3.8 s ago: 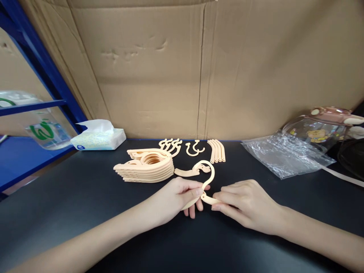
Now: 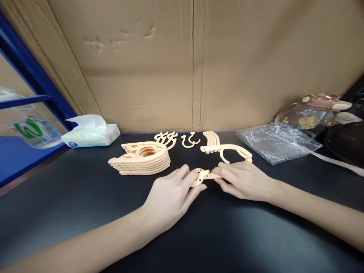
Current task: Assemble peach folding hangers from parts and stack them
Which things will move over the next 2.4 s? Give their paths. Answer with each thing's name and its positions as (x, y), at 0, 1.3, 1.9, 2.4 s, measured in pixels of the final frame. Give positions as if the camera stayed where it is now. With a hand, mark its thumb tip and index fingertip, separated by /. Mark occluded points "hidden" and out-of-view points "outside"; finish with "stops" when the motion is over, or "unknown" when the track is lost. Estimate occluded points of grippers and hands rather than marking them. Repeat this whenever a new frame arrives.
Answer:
peach folding hanger body with hook: (233, 159) (230, 165) (229, 166) (225, 173)
peach notched hanger extension: (197, 179) (196, 191) stops
left hand: (201, 183)/(196, 183) (205, 193)/(197, 191) (202, 192)/(197, 186) (201, 192)/(188, 192)
right hand: (219, 179)/(216, 177) (213, 194)/(215, 186) (214, 194)/(221, 189) (214, 192)/(219, 191)

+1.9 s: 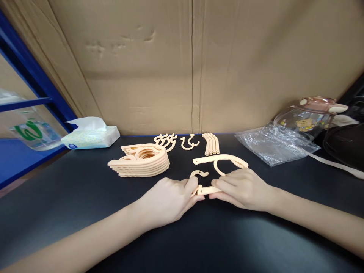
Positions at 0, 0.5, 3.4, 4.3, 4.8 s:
peach folding hanger body with hook: (227, 168) (223, 175) (220, 179) (220, 174) (221, 178)
peach notched hanger extension: (194, 192) (195, 193) (191, 196) (190, 200) (191, 205)
left hand: (200, 195)/(195, 188) (199, 194)/(187, 194) (202, 197)/(193, 196) (193, 177)/(194, 184) (190, 186)/(196, 183)

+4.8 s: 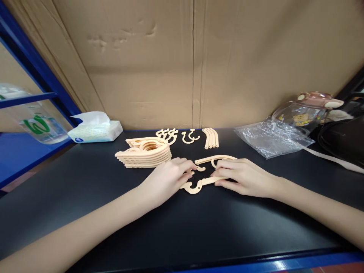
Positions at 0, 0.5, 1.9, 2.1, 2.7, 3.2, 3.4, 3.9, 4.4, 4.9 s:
peach folding hanger body with hook: (219, 167) (218, 172) (218, 175) (219, 176) (221, 183) (222, 187) (222, 187) (221, 185) (220, 182) (226, 178)
peach notched hanger extension: (192, 190) (192, 192) (187, 188) (188, 189) (190, 197) (191, 205) (191, 205) (190, 201) (187, 203) (191, 198)
peach notched hanger extension: (195, 168) (190, 166) (193, 167) (195, 169) (197, 171) (187, 170) (187, 170) (187, 170) (188, 169) (192, 167)
left hand: (191, 174)/(196, 172) (187, 167)/(192, 165) (196, 172)/(202, 164) (197, 172)/(203, 165) (199, 174)/(204, 171) (202, 174)/(204, 173) (202, 174)/(204, 173) (198, 174)/(202, 168) (194, 177)/(199, 168) (193, 174)/(200, 167)
right hand: (218, 182)/(215, 182) (218, 174)/(214, 171) (217, 161)/(211, 165) (214, 166)/(208, 167) (213, 169)/(207, 173) (213, 171)/(208, 175) (212, 170)/(208, 174) (213, 171)/(205, 171) (214, 172)/(207, 165) (217, 166)/(210, 160)

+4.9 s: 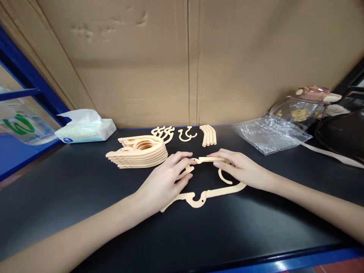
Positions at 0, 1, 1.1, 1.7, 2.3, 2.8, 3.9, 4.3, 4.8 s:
peach folding hanger body with hook: (224, 177) (229, 171) (229, 171) (228, 164) (227, 161) (226, 165) (224, 170) (226, 172) (223, 178)
peach notched hanger extension: (188, 199) (190, 174) (192, 172) (205, 164) (202, 170) (201, 174) (202, 178) (203, 181) (205, 188)
peach notched hanger extension: (189, 167) (215, 155) (215, 152) (220, 140) (221, 140) (217, 150) (215, 159) stops
left hand: (189, 174)/(197, 166) (196, 196)/(202, 191) (194, 195)/(201, 191) (196, 185)/(194, 181) (193, 180)/(203, 174) (188, 181)/(204, 169) (192, 184)/(205, 176) (193, 188)/(207, 179) (200, 199)/(211, 184)
right hand: (215, 165)/(207, 159) (225, 147)/(216, 141) (225, 149)/(217, 139) (228, 141)/(227, 144) (226, 141)/(229, 143) (221, 146)/(220, 145) (221, 151)/(215, 150) (217, 157)/(227, 153) (217, 153)/(218, 153)

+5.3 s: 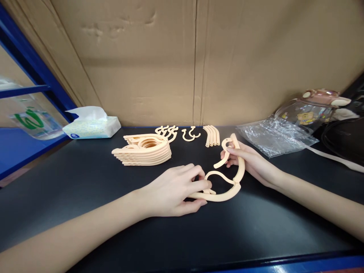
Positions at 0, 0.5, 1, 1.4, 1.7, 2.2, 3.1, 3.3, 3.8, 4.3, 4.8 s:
peach folding hanger body with hook: (227, 180) (229, 180) (228, 181) (227, 182) (227, 187) (224, 190) (214, 174) (214, 176) (203, 157) (144, 137) (144, 139)
peach notched hanger extension: (208, 192) (210, 193) (209, 192) (210, 193) (209, 188) (208, 192) (204, 181) (203, 182) (187, 162) hidden hidden
peach notched hanger extension: (225, 155) (226, 157) (232, 162) (225, 151) (218, 162) (211, 177) (203, 165) (203, 166) hidden hidden hidden
left hand: (204, 202)/(209, 193) (206, 204)/(210, 194) (206, 205)/(212, 194) (207, 203)/(211, 194) (207, 204)/(219, 175) (207, 204)/(217, 170) (203, 190)/(207, 163) (204, 192)/(207, 163) (191, 171)/(200, 143) (141, 144)/(143, 126) (141, 145)/(143, 128)
right hand: (226, 147)/(225, 150) (225, 147)/(227, 152) (224, 153)/(222, 147) (224, 150)/(217, 148) (220, 161)/(211, 159) (217, 175)/(209, 171) (221, 164)/(216, 167) (221, 165)/(216, 167) (228, 147)/(217, 161) (220, 169)/(215, 174) (220, 170)/(215, 174)

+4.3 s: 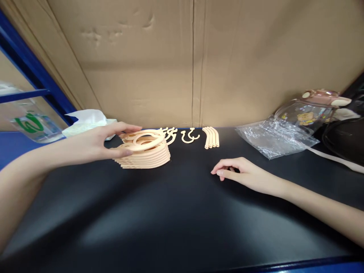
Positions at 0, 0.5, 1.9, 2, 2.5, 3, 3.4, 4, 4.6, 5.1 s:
pair of curved peach hanger arms: (215, 136) (215, 136) (215, 136) (215, 136) (218, 136) (224, 137) (214, 148) (209, 170) (213, 167) (213, 157)
left hand: (139, 148)/(141, 130) (139, 149)/(141, 132) (201, 200)/(211, 176) (205, 201)/(210, 175) (202, 200)/(207, 175) unknown
right hand: (219, 172)/(213, 177) (218, 174)/(213, 177) (220, 151)/(215, 148) (219, 146)/(214, 142) (223, 144)/(229, 145) (232, 142)/(234, 141) (226, 154)/(227, 152) (219, 172)/(211, 168) (217, 170)/(216, 168) (220, 160)/(220, 160)

